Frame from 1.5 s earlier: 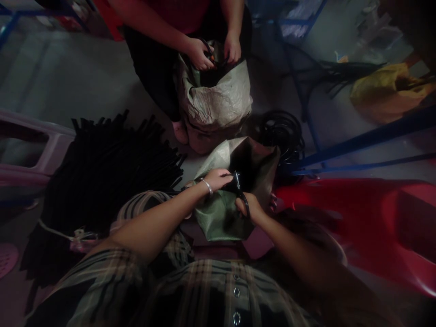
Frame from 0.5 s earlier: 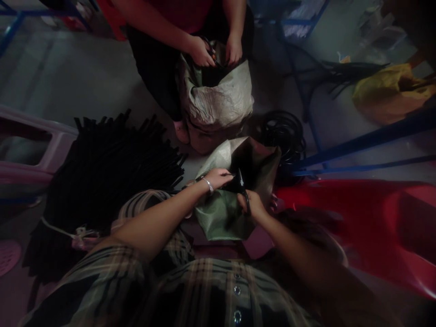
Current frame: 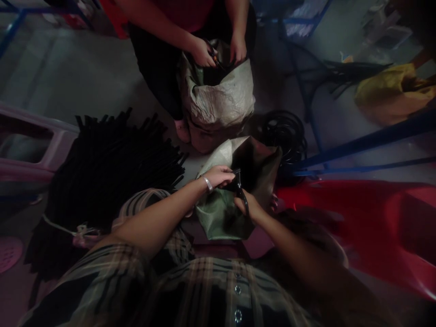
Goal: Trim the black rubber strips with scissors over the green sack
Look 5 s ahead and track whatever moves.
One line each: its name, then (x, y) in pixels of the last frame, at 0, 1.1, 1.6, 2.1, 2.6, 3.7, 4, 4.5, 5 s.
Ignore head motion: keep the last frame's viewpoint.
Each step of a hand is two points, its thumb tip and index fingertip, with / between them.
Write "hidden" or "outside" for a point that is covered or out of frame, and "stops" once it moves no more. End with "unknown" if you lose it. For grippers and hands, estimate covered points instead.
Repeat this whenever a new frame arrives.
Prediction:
left hand: (236, 177)/(233, 176) (234, 179)/(230, 182) (235, 179)/(230, 184) (235, 182)/(230, 186) (235, 179)/(231, 182) stops
right hand: (236, 200)/(235, 197) (240, 201)/(241, 204) (239, 202)/(239, 205) (240, 201)/(239, 204) (240, 201)/(240, 202) (238, 201)/(238, 203) (238, 203)/(239, 205) stops

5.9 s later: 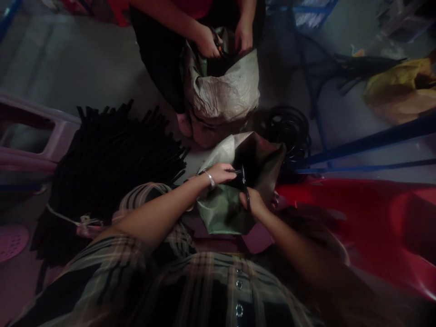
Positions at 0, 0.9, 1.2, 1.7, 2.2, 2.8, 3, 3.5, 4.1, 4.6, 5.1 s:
right hand: (242, 198)/(242, 199) (238, 198)/(237, 197) (239, 198)/(240, 200) (241, 195)/(241, 198) (241, 196)/(241, 199) (241, 194)/(241, 197) (239, 195)/(237, 196) (237, 195)/(235, 192) (238, 196)/(237, 197) stops

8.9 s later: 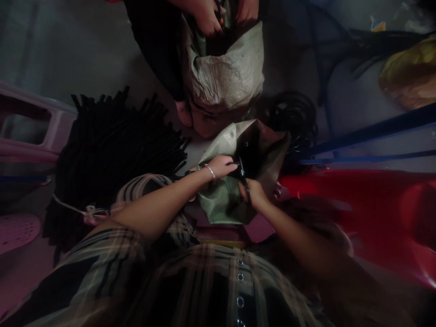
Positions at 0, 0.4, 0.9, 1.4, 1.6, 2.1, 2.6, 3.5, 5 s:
right hand: (240, 186)/(244, 192) (242, 184)/(243, 189) (238, 188)/(237, 186) (240, 188)/(241, 190) (240, 189)/(242, 191) (241, 189)/(242, 192) (241, 190)/(241, 192) (242, 184)/(243, 189) (239, 187)/(239, 188)

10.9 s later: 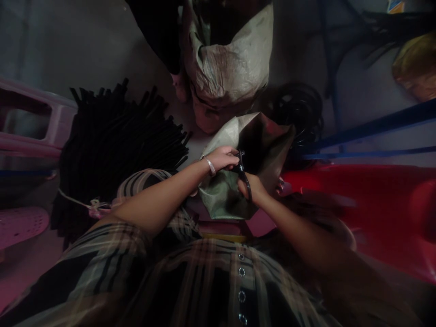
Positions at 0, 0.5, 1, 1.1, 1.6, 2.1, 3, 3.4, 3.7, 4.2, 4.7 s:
left hand: (240, 162)/(241, 157) (240, 157)/(237, 161) (240, 161)/(237, 166) (241, 164)/(237, 169) (237, 162)/(235, 167) (238, 159)/(235, 160) (240, 162)/(238, 163) (239, 161)/(237, 163) (240, 165)/(237, 168) (238, 165)/(236, 168) (236, 162)/(237, 156)

